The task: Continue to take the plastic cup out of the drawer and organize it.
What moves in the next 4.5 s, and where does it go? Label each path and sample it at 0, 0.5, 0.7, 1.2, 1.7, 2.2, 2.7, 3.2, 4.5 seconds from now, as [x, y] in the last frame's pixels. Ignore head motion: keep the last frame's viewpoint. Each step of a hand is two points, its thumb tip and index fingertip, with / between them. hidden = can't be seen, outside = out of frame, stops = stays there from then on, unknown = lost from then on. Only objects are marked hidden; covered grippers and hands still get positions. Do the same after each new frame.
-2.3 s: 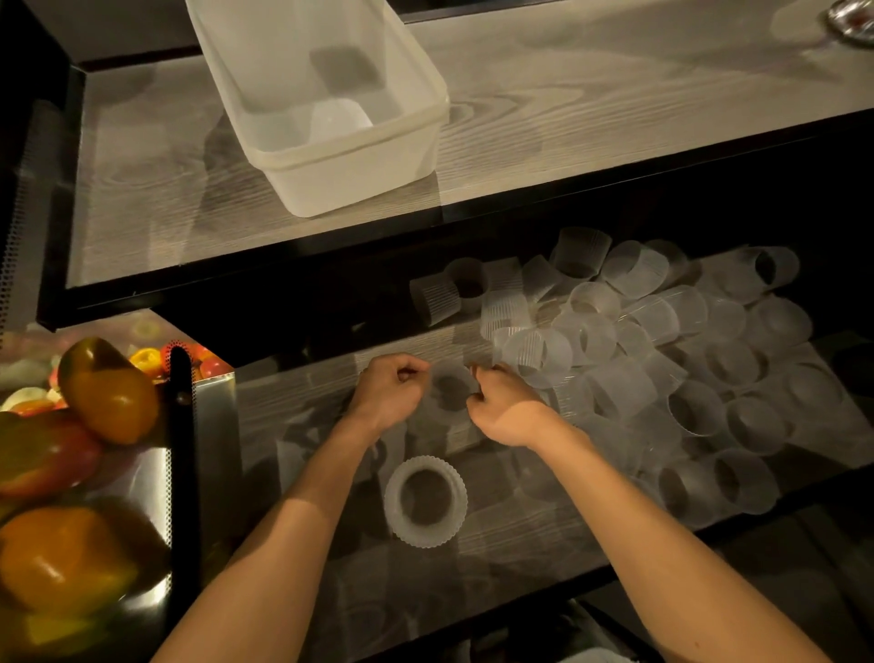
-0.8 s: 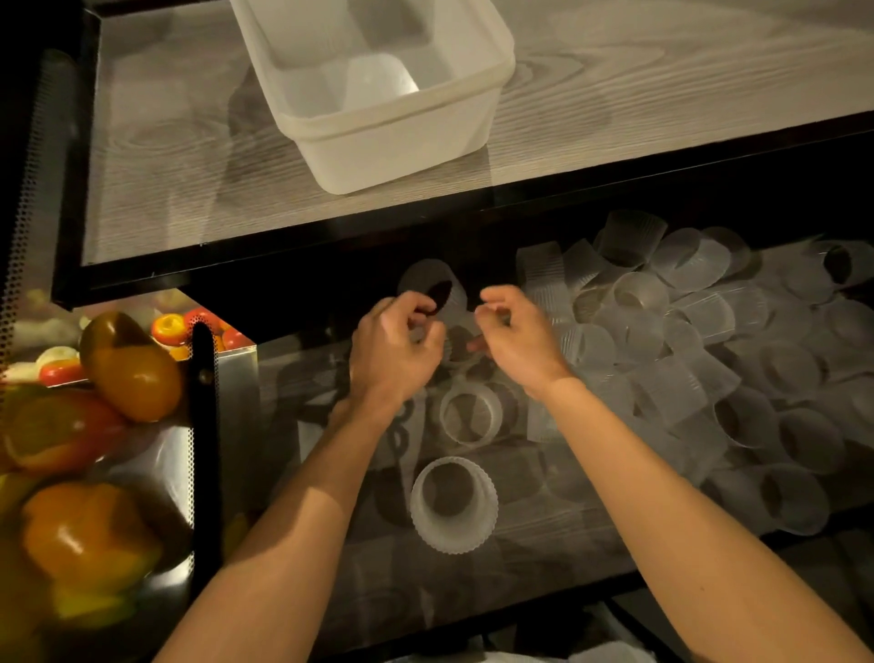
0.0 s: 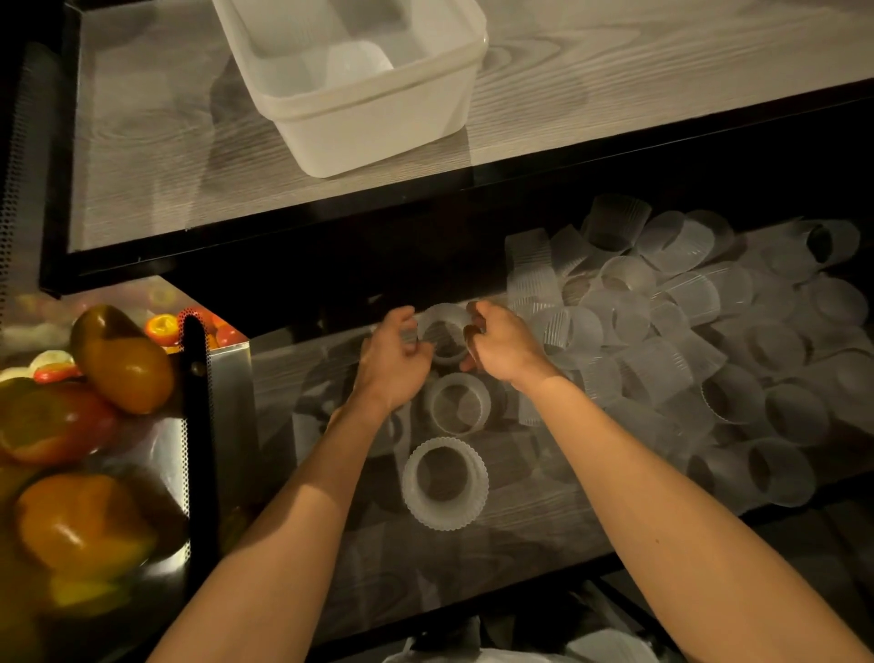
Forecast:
clear ribbed plastic cup: [459, 403] [459, 403] [459, 403] [458, 378] [456, 406] [454, 455] hidden hidden hidden
clear ribbed plastic cup: [445, 332] [459, 381] [460, 393] [459, 382] [455, 423] [454, 481] hidden hidden hidden
clear ribbed plastic cup: hidden hidden hidden hidden hidden hidden [497, 422] [465, 394] [452, 481]
left hand: [426, 342]/[413, 303] [434, 377]/[438, 354] [437, 388]/[440, 366] [430, 377]/[433, 367] [406, 411]/[415, 402] [414, 478]/[417, 465] [414, 384]/[437, 401] [436, 364]/[454, 370] [431, 437]/[436, 420]
right hand: [466, 334]/[464, 311] [487, 383]/[489, 374] [488, 393]/[485, 383] [487, 391]/[480, 376] [505, 426]/[496, 417] [498, 495]/[501, 479] [544, 442]/[531, 428] [499, 416]/[493, 370] [524, 478]/[530, 484]

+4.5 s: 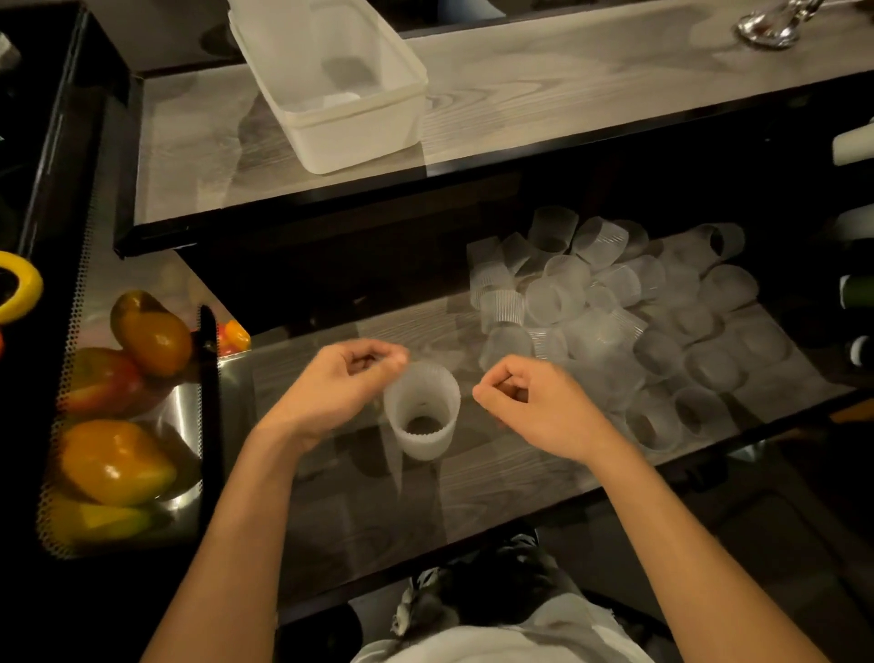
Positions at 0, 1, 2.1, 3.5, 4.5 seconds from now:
clear ribbed plastic cup: [505, 347] [501, 345] [439, 367] stops
clear ribbed plastic cup: [501, 308] [501, 308] [495, 308] [440, 336] [441, 366]
left hand: [404, 358]/[408, 351] [446, 322]/[446, 331] [447, 299]/[449, 313] [423, 316]/[431, 320] [424, 331]/[433, 336]
right hand: [478, 388]/[483, 395] [485, 385]/[498, 332] [493, 344]/[506, 304] [452, 331]/[455, 330] [510, 380]/[508, 323]

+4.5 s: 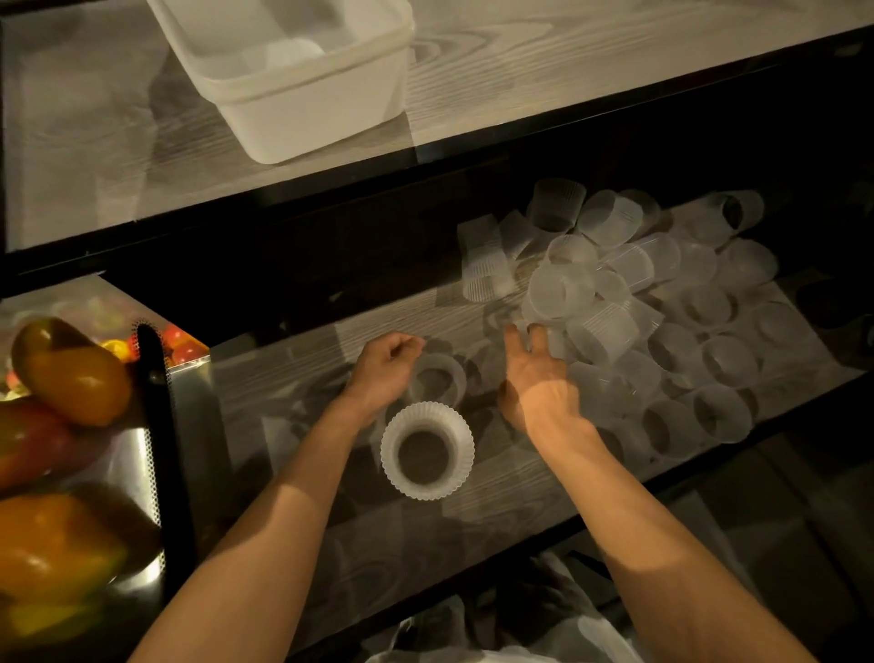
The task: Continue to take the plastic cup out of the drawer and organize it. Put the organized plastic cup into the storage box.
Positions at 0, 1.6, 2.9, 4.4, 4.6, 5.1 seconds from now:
stack of ribbed translucent plastic cups: [427, 451] [427, 451] [427, 451] outside hidden outside
clear ribbed plastic cup: [437, 381] [452, 379] [434, 449] hidden hidden hidden
clear ribbed plastic cup: [437, 377] [452, 375] [435, 440] hidden hidden hidden
clear ribbed plastic cup: [546, 342] [453, 372] [435, 438] hidden hidden hidden
left hand: [416, 339]/[426, 342] [417, 360]/[425, 365] [383, 443]/[391, 422] unknown
right hand: [517, 391]/[512, 324] [450, 389]/[467, 354] [480, 482]/[470, 418] unknown

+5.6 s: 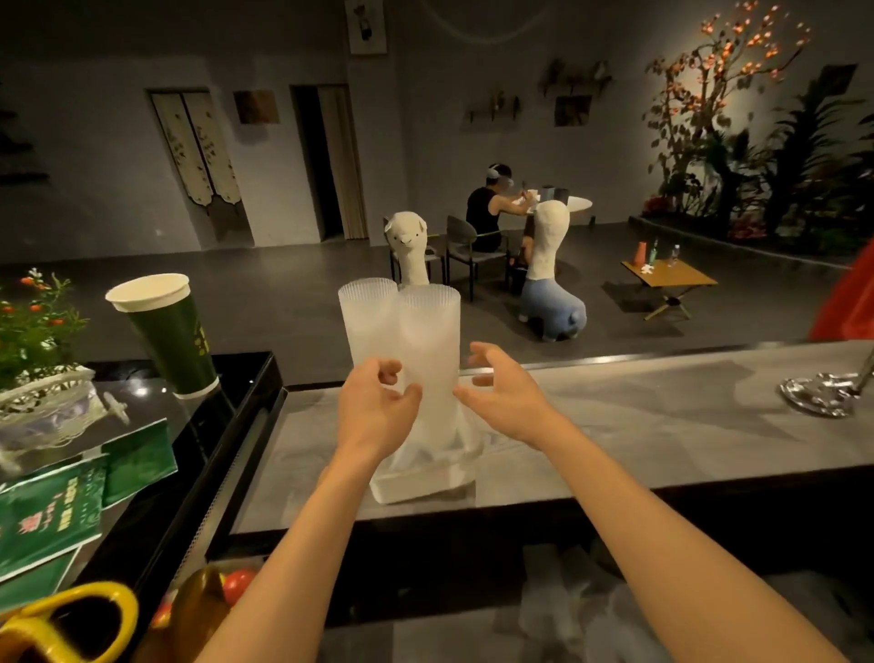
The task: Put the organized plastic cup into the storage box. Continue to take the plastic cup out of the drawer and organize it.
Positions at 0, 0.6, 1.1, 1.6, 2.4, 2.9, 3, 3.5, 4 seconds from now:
left hand: [418, 382]/[401, 366] outside/[635, 656] outside outside outside outside outside outside outside
right hand: [454, 386]/[468, 345] [677, 602]/[669, 603] outside outside outside outside outside outside outside

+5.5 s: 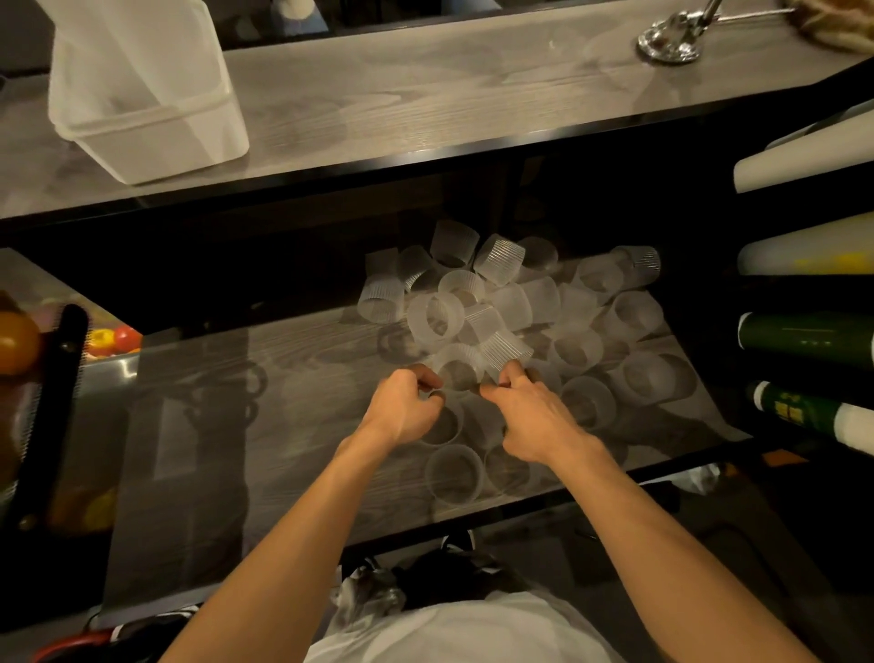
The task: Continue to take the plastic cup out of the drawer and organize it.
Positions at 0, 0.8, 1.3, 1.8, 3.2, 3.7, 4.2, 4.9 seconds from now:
clear ribbed plastic cup: [441, 420] [441, 420] [441, 420] [441, 420] [441, 420] [441, 420] [437, 430] [438, 470]
clear ribbed plastic cup: [485, 417] [526, 419] [520, 464] [516, 462] [559, 457] [463, 399] [439, 417] [442, 458]
clear ribbed plastic cup: [511, 469] [511, 469] [514, 468] [517, 468] [562, 461] [464, 403] [438, 421] [441, 463]
clear ribbed plastic cup: hidden hidden [573, 446] [573, 446] [561, 462] [463, 405] [438, 422] [441, 463]
left hand: [438, 393]/[439, 384] [497, 402]/[507, 406] [508, 430]/[516, 434] [499, 419]/[501, 416] [544, 439]/[550, 426] [433, 385]/[443, 373] [406, 419]/[417, 401] [411, 437]/[420, 430]
right hand: [510, 432]/[478, 391] [540, 458]/[551, 412] [515, 497]/[539, 463] [515, 497]/[535, 447] [557, 487]/[576, 431] [463, 433]/[477, 367] [451, 445]/[450, 380] [443, 493]/[455, 434]

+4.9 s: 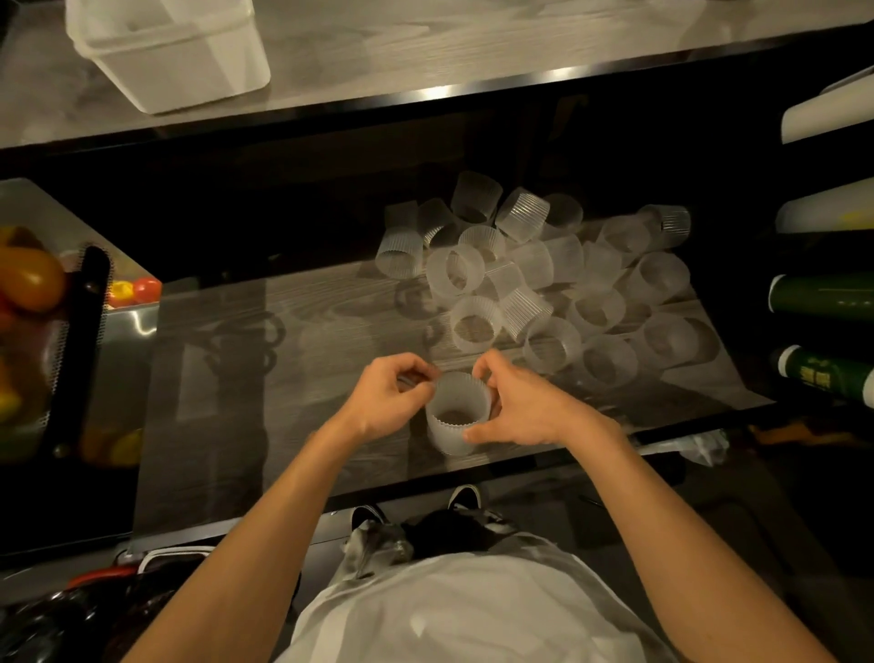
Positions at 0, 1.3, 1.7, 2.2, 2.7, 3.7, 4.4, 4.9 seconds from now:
clear ribbed plastic cup: [459, 411] [472, 341] [460, 346] stops
clear ribbed plastic cup: [459, 407] [472, 339] [460, 344] stops
clear ribbed plastic cup: [459, 410] [472, 341] hidden hidden hidden hidden hidden hidden
clear ribbed plastic cup: [459, 411] [473, 341] hidden hidden hidden hidden hidden hidden
clear ribbed plastic cup: [457, 425] [472, 346] [460, 347] stops
clear ribbed plastic cup: [455, 271] [455, 271] [455, 271] [449, 245] [449, 260] [442, 270] stops
clear ribbed plastic cup: [399, 254] [399, 254] [399, 254] [399, 254] [399, 254] [400, 253] [446, 271] [443, 283]
left hand: [428, 387]/[438, 380] [448, 331]/[454, 320] [433, 274]/[435, 289] [443, 238]/[420, 237] [444, 283]/[434, 237] [391, 266]/[366, 249] [419, 270]/[426, 259] [408, 268]/[405, 249]
right hand: [461, 439]/[473, 384] [486, 369]/[487, 323] [492, 268]/[484, 259] [462, 241]/[472, 215] [483, 278]/[467, 247] [421, 257]/[406, 224] [469, 253]/[469, 257] [456, 244]/[455, 247]

